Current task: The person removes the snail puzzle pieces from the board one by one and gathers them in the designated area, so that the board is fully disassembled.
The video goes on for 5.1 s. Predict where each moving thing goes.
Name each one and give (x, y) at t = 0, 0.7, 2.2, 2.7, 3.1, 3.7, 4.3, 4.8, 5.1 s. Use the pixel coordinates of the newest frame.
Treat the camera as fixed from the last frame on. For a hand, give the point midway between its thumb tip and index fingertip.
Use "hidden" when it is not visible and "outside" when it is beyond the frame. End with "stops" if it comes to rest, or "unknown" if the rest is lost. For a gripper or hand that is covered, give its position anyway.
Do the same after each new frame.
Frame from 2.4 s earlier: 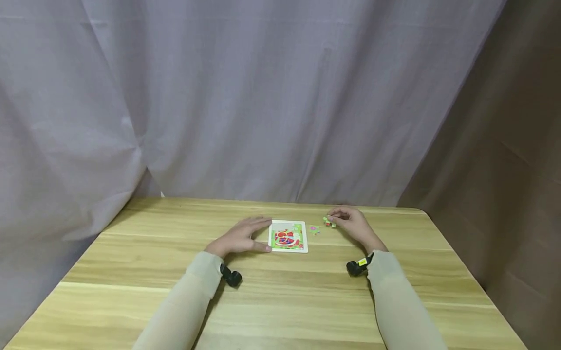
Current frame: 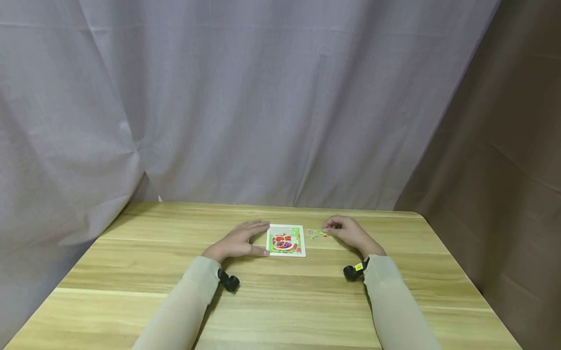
right hand: (332, 229) (333, 230) (331, 227) (297, 225) (300, 229) (300, 233) stops

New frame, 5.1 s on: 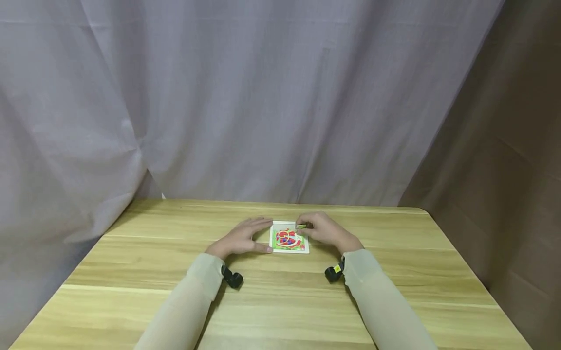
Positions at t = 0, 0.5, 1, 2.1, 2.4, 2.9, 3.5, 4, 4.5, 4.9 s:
green corner puzzle piece with white spots: (302, 227) (302, 226) (299, 226) (299, 228) (306, 224) (343, 227) stops
right hand: (305, 231) (305, 230) (306, 223) (307, 220) (315, 217) (351, 219) (352, 226) stops

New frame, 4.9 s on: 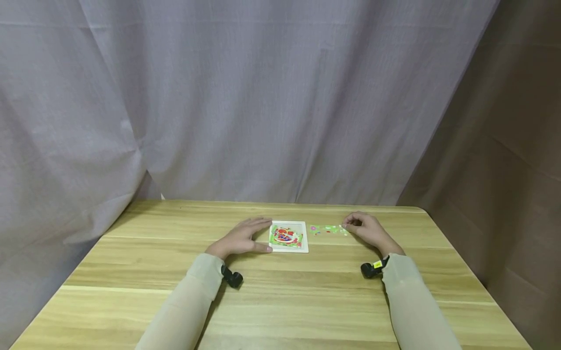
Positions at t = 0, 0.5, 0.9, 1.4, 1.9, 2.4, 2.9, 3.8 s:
right hand: (351, 224) (351, 224) (351, 224) (352, 224) (352, 223) (350, 212) (290, 224) (286, 233)

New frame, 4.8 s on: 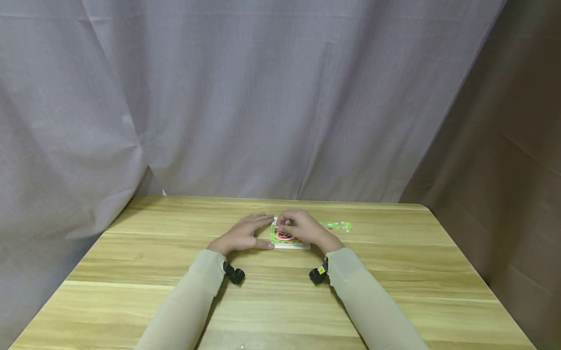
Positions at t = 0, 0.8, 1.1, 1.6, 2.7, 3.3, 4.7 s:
green and red snail shell puzzle piece: (278, 227) (280, 227) (294, 229) (320, 235) stops
right hand: (286, 227) (291, 225) (305, 225) (330, 231) stops

